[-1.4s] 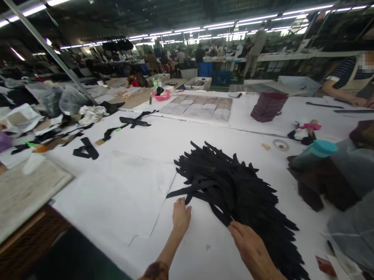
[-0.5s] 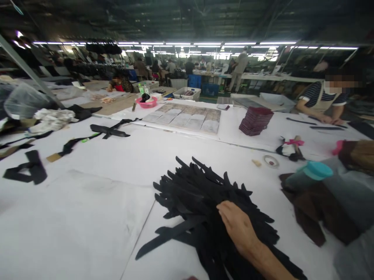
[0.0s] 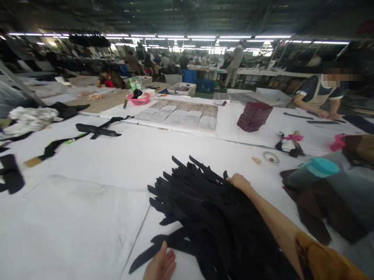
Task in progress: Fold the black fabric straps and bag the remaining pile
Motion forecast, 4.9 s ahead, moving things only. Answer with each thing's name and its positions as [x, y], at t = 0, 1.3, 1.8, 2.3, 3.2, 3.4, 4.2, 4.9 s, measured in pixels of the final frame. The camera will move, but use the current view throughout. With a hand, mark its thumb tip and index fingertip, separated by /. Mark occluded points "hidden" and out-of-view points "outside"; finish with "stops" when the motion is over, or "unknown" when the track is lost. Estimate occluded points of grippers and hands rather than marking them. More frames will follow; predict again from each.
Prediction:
bundle of black fabric straps: [219, 226] [205, 247] outside outside outside outside outside outside
left hand: [165, 241]/[168, 246] [185, 209]/[190, 215] [188, 258]/[196, 256] unknown
right hand: [229, 179]/[232, 181] [184, 207]/[192, 209] unknown

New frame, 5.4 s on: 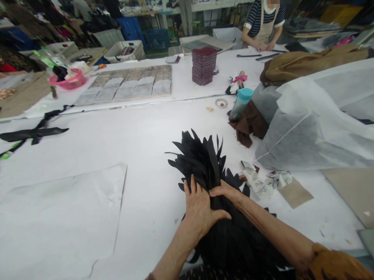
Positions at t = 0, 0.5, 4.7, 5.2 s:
large white bag: [318, 121] [318, 121] outside outside
left hand: [230, 217]/[213, 178] [229, 214]/[220, 181] outside/[360, 88] outside/[354, 169]

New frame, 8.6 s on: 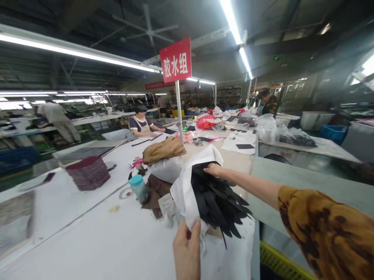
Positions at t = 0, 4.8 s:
bundle of black fabric straps: [215, 198] [186, 167]
large white bag: [192, 194] [185, 187]
left hand: [201, 219]/[199, 223] [168, 195]/[166, 189]
right hand: [203, 172]/[205, 173] [189, 176]/[192, 177]

